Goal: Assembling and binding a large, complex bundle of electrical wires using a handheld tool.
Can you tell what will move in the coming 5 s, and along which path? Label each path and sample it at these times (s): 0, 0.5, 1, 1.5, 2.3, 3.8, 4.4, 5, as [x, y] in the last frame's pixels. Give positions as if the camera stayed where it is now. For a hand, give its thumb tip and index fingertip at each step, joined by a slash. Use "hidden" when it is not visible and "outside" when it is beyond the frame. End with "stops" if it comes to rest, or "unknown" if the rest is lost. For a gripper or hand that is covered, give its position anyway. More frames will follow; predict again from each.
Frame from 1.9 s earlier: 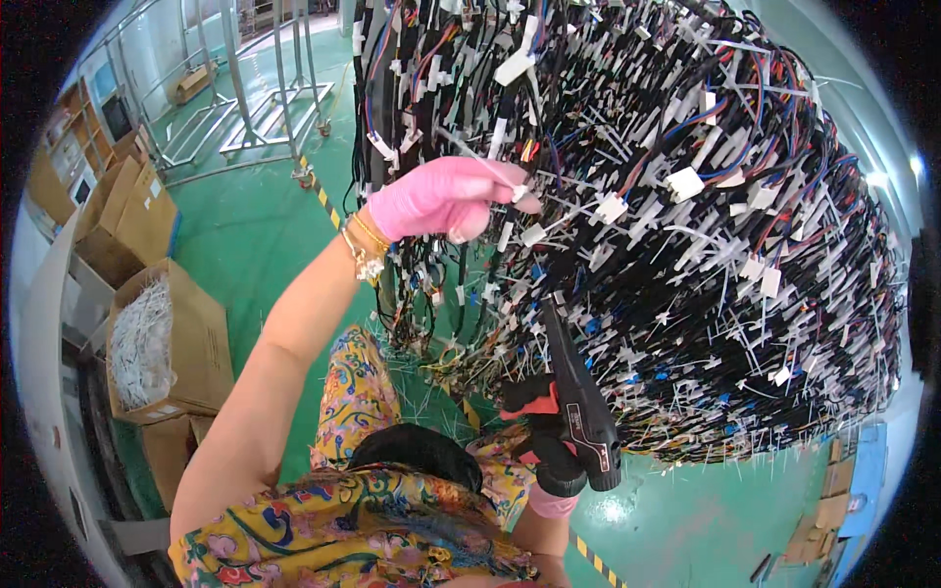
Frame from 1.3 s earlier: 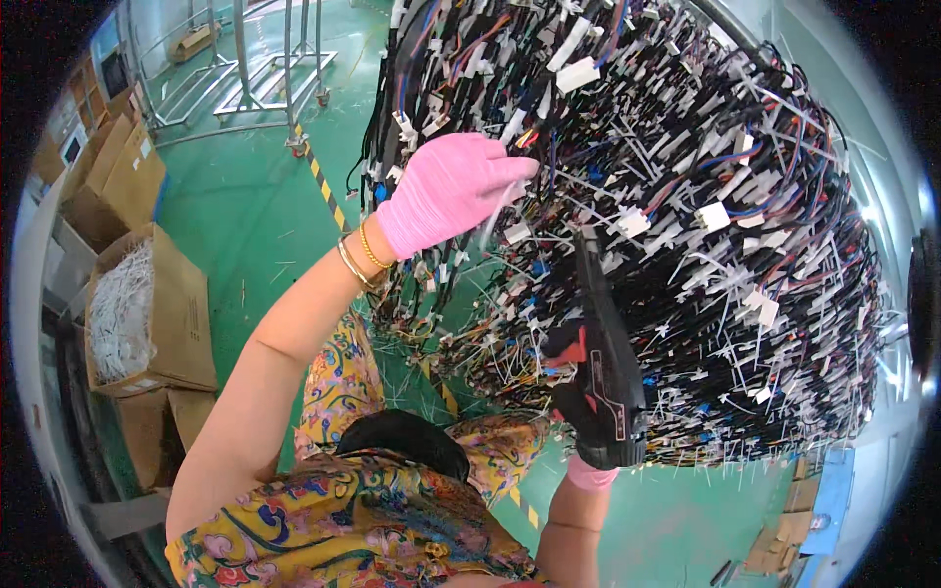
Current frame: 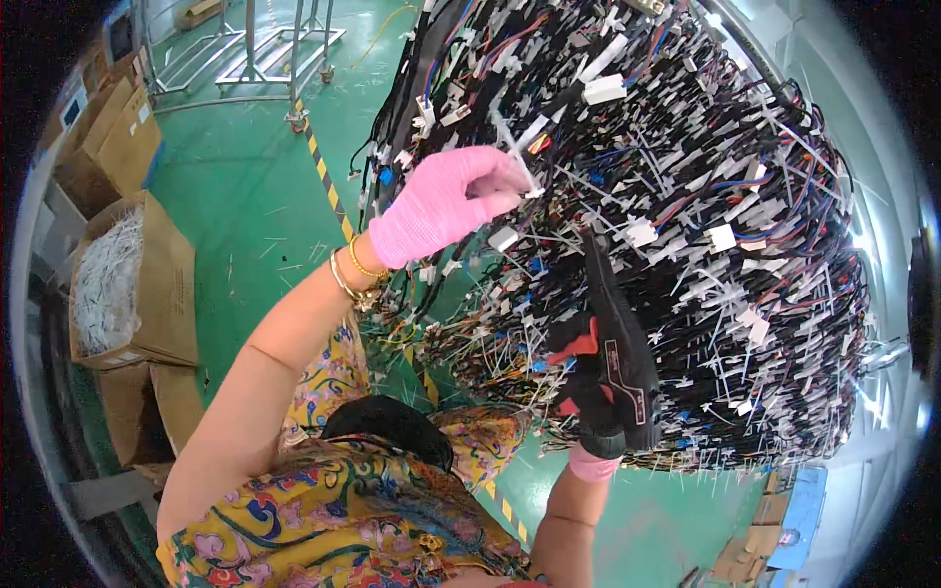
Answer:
black and red cable tie gun: [620, 345] [614, 291] [626, 273] [623, 274] [606, 302] [494, 426] [490, 429] [483, 431]
black wire harness with white connectors: [526, 159] [521, 155] [530, 155] [533, 150] [526, 146] [438, 220] [431, 194] [447, 176]
left hand: [511, 201]/[522, 185] [512, 207]/[512, 204] [524, 207]/[518, 205] [536, 189]/[528, 184] [516, 179]/[511, 172] [467, 207]/[470, 198] [437, 185]/[448, 165] [437, 193]/[440, 183]
right hand: [568, 376]/[595, 313] [568, 333]/[577, 252] [605, 324]/[596, 260] [594, 303]/[584, 257] [588, 318]/[601, 277] [487, 431]/[509, 412] [487, 434]/[506, 414] [480, 433]/[496, 413]

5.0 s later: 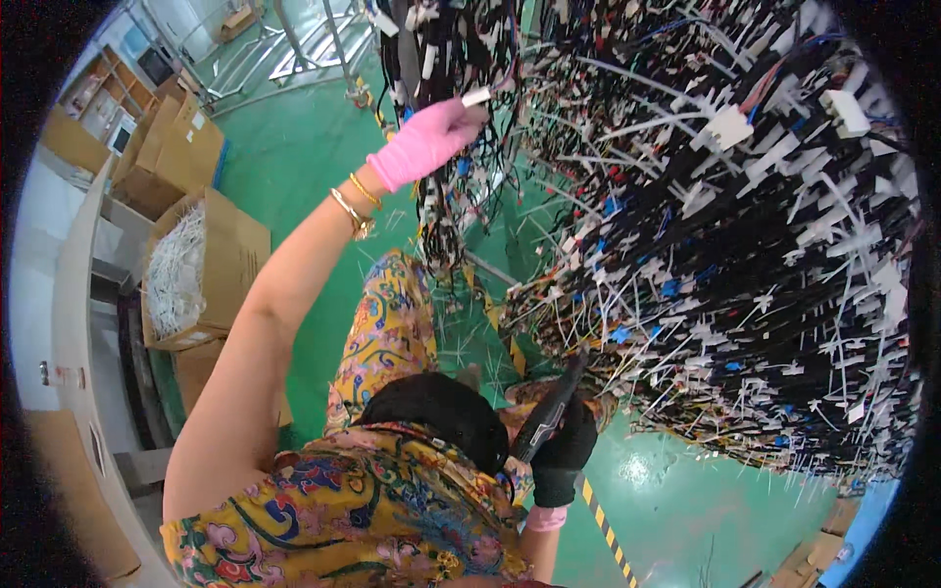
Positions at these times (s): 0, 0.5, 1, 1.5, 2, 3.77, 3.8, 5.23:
black and red cable tie gun: [548, 412] [539, 412] [541, 422] [545, 426] [549, 427] [549, 434] [540, 429] [559, 421]
black wire harness with white connectors: [485, 110] [527, 91] [495, 40] [499, 47] [485, 72] [467, 102] [453, 100] outside
left hand: [475, 130]/[480, 119] [583, 172]/[590, 150] [518, 18]/outside [580, 93]/[602, 83] [532, 56]/[545, 43] [447, 127]/[457, 110] [449, 129]/[457, 112] outside
right hand: [545, 414]/[565, 391] [539, 407]/[549, 398] [542, 420]/[553, 410] [540, 424]/[563, 408] [549, 429]/[568, 414] [539, 427]/[554, 413] [540, 426]/[550, 412] [557, 423]/[578, 402]

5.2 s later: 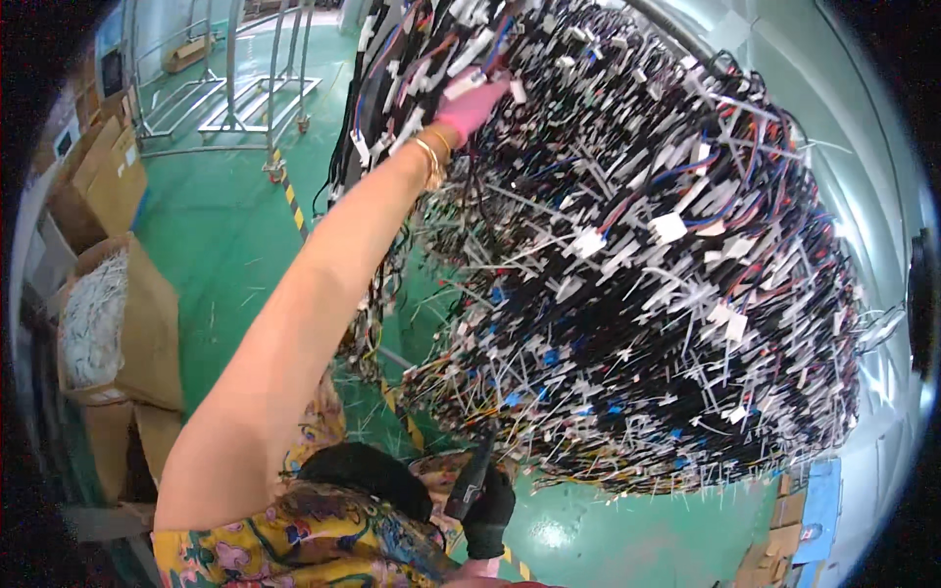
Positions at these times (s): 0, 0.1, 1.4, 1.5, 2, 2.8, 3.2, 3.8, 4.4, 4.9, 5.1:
black and red cable tie gun: [470, 478] [470, 480] [508, 252] [524, 263] [555, 289] [516, 315] [539, 377] [537, 429] [498, 446] [471, 430] [463, 425]
black wire harness with white connectors: [478, 125] [473, 127] [470, 183] [507, 202] [415, 170] [427, 269] [409, 293] [415, 328] [408, 334] [410, 327] [409, 325]
left hand: [514, 85]/[499, 79] [508, 83]/[485, 71] [490, 195]/[473, 196] [528, 228]/[516, 222] [411, 183]/[411, 158] [426, 313]/[441, 281] [400, 310]/[422, 305] [393, 312]/[430, 347] [396, 357]/[413, 356] [392, 356]/[385, 347] [387, 350]/[383, 339]
right hand: [469, 480]/[484, 460] [470, 483]/[485, 463] [500, 240]/[505, 230] [521, 249]/[529, 234] [534, 260]/[552, 247] [476, 325]/[489, 295] [492, 389]/[509, 345] [501, 445]/[508, 412] [462, 475]/[473, 423] [447, 459]/[449, 406] [448, 451]/[449, 397]

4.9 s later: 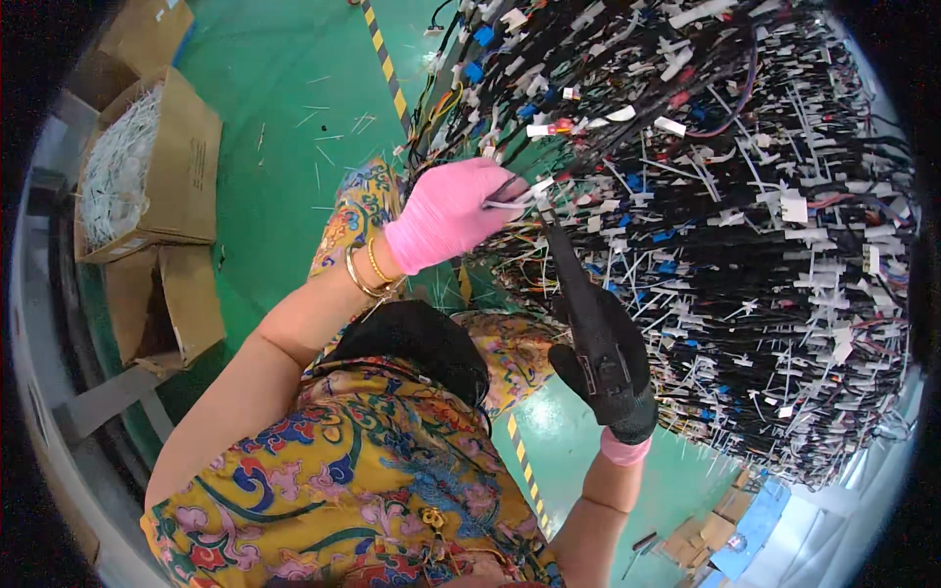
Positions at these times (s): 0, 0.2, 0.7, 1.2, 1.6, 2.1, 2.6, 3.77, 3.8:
black and red cable tie gun: [591, 331] [590, 324] [582, 333] [598, 330] [584, 338] [568, 325] [586, 305] [539, 366] [535, 366]
black wire harness with white connectors: [544, 184] [543, 181] [543, 185] [544, 194] [547, 197] [542, 163] [540, 172] [539, 192] [540, 189]
left hand: [511, 211]/[504, 199] [507, 203]/[505, 189] [513, 212]/[502, 194] [509, 223]/[497, 207] [518, 230]/[500, 215] [528, 198]/[518, 194] [546, 217]/[543, 213] [474, 253]/[495, 250] [481, 256]/[495, 252]
right hand: [551, 354]/[576, 295] [561, 349]/[583, 287] [569, 348]/[582, 299] [573, 348]/[589, 288] [555, 344]/[572, 310] [548, 338]/[570, 303] [573, 310]/[609, 286] [505, 390]/[519, 337] [505, 389]/[519, 335]

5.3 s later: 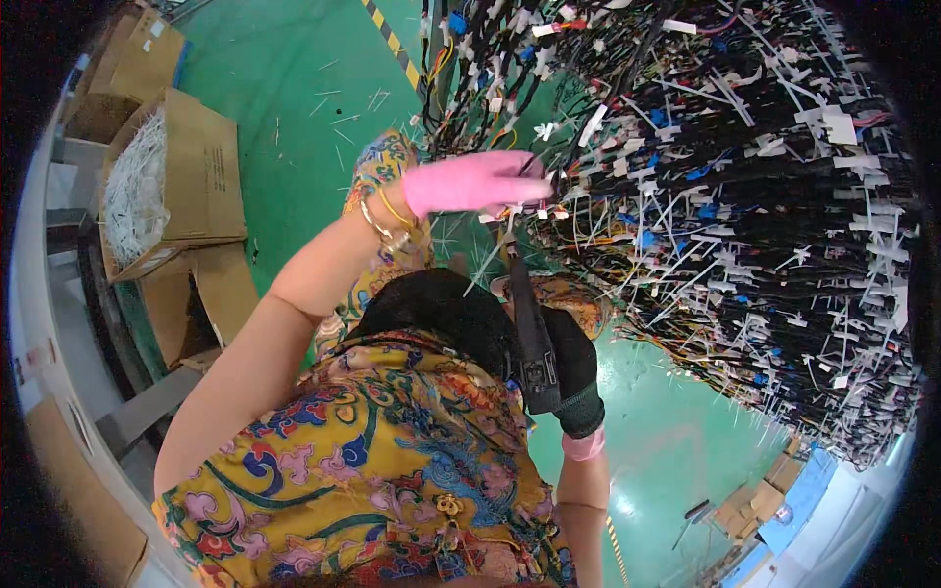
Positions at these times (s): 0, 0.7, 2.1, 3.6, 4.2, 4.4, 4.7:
black and red cable tie gun: [531, 331] [545, 343] [527, 338] [589, 339] [585, 326] [586, 329] [590, 338]
black wire harness with white connectors: [588, 129] [587, 125] [587, 128] [569, 120] [541, 126] [548, 128] [548, 136]
left hand: [547, 192]/[521, 203] [536, 204]/[509, 208] [543, 204]/[523, 196] [575, 231]/[567, 219] [563, 232]/[560, 214] [567, 238]/[566, 221] [554, 239]/[557, 225]
right hand: [519, 355]/[531, 321] [520, 361]/[534, 325] [531, 329]/[522, 320] [571, 380]/[560, 319] [584, 375]/[566, 321] [584, 371]/[570, 317] [574, 372]/[560, 312]

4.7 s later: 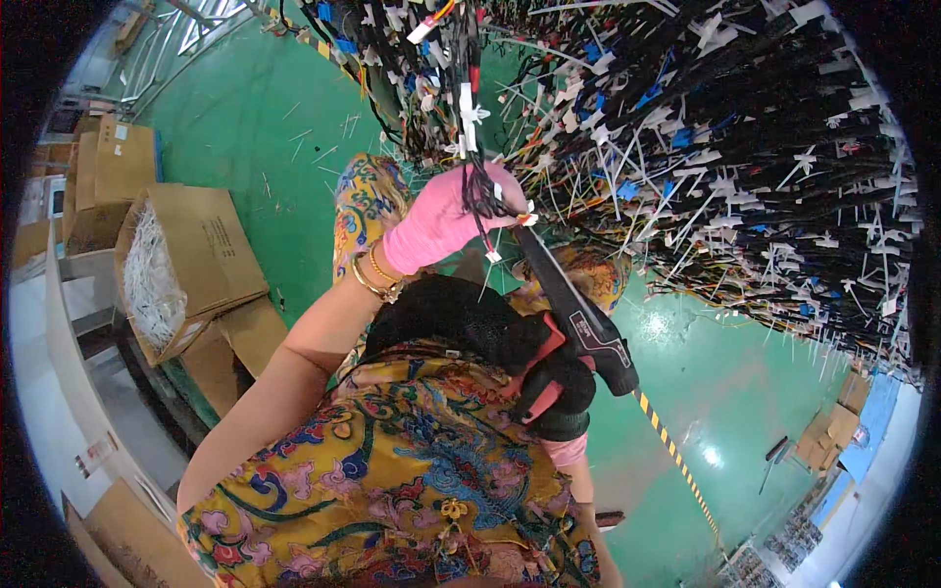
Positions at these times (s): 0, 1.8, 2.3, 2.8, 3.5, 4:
black and red cable tie gun: [582, 319] [555, 300] [504, 294] [574, 298] [573, 260] [584, 271]
black wire harness with white connectors: [470, 121] [433, 91] [484, 103] [442, 97] [434, 97] [451, 91]
left hand: [514, 225]/[512, 209] [462, 176]/[461, 174] [523, 227]/[509, 226] [461, 152]/[451, 188] [427, 165]/[444, 151] [498, 255]/[522, 227]
right hand: [569, 361]/[546, 297] [563, 295]/[559, 269] [507, 310]/[529, 267] [540, 299]/[553, 270] [555, 292]/[540, 223] [545, 307]/[529, 243]

